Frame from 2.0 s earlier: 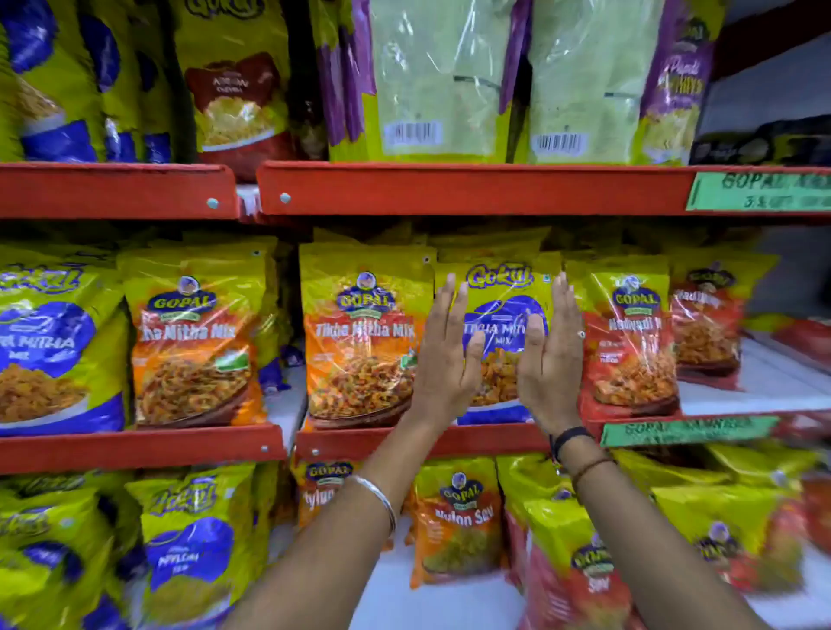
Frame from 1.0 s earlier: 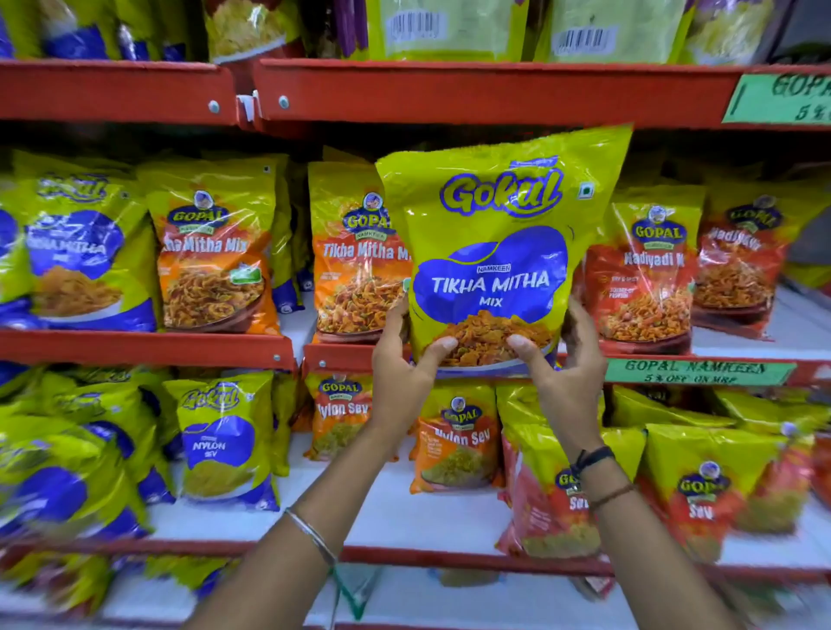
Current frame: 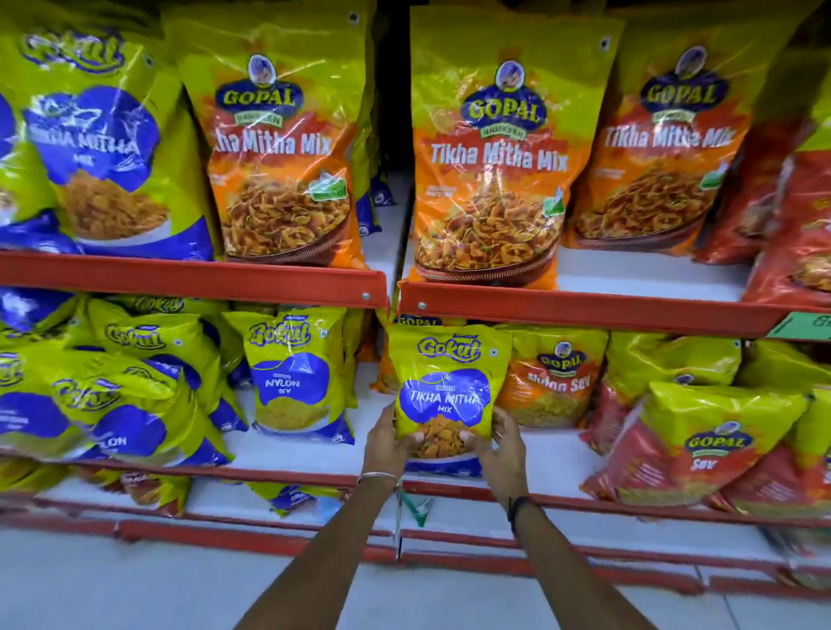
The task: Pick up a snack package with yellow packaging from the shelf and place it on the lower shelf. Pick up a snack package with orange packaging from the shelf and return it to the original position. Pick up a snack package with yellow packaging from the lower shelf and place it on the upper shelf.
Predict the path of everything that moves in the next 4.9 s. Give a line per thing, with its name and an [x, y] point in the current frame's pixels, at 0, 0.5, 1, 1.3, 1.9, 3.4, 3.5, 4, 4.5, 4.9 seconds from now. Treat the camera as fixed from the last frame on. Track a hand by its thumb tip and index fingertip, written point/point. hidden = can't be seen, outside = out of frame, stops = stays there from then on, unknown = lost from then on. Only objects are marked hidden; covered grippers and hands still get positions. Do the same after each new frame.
yellow and blue Gokul Tikha Mitha Mix bag: [445, 396] [448, 401] [448, 401] [448, 401] [448, 401] [448, 401] [448, 401] [448, 401] [445, 394] [423, 393]
orange and yellow Gopal Tikha Mitha Mix bag: [279, 145] [279, 145] [282, 145] [279, 124] [334, 269] [670, 165] [675, 176] [685, 176] stops
left hand: [426, 431]/[407, 401] [318, 287]/[307, 265] [255, 201]/[242, 185] [238, 221]/[211, 177] [291, 341]/[270, 306] [670, 228]/[601, 182] [667, 235]/[602, 183] [486, 344]/[479, 330] [432, 443]/[415, 413] [403, 450]/[383, 411]
right hand: [462, 436]/[484, 409] [418, 302]/[429, 279] [298, 208]/[340, 180] [303, 224]/[351, 179] [357, 353]/[392, 310] [721, 227]/[754, 201] [717, 236]/[745, 218] [596, 361]/[595, 350] [456, 438]/[471, 409] [440, 455]/[461, 411]

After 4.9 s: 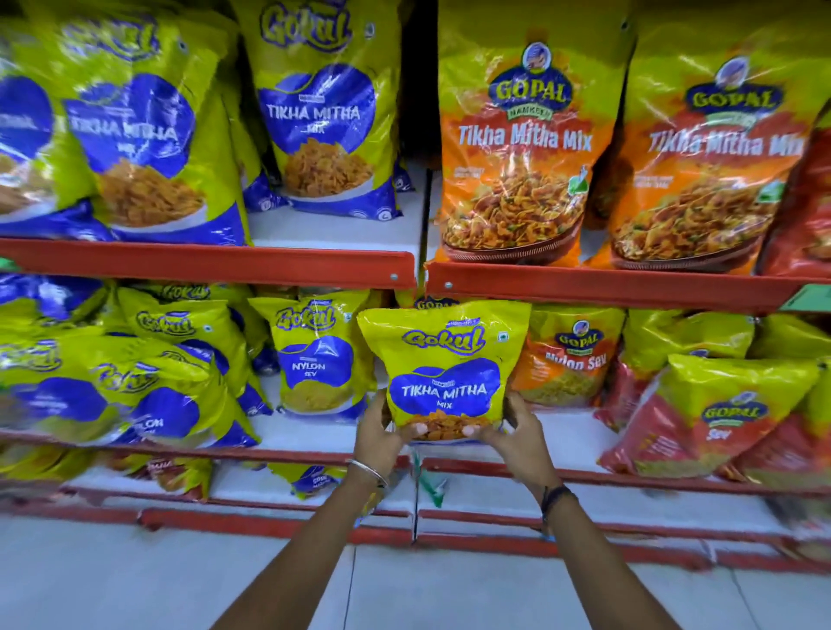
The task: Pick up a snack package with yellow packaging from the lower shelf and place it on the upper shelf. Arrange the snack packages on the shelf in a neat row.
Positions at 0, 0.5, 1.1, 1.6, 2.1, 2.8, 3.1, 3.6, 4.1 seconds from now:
yellow and blue Gokul Tikha Mitha Mix bag: [444, 373] [385, 259] [339, 138] [322, 133] [329, 140] [326, 145] [322, 133] [313, 143] [313, 143]
left hand: [429, 426]/[407, 390] [313, 327]/[309, 301] [272, 235]/[259, 202] [281, 191]/[271, 182] [226, 66]/[224, 71] [213, 75]/[202, 29] [313, 171]/[297, 112] [392, 176]/[373, 105] [519, 172]/[522, 114]
right hand: [465, 430]/[482, 388] [399, 340]/[414, 312] [348, 244]/[376, 204] [331, 200]/[354, 182] [377, 75]/[402, 93] [407, 36]/[419, 34] [337, 165]/[347, 111] [417, 158]/[431, 97] [548, 164]/[571, 112]

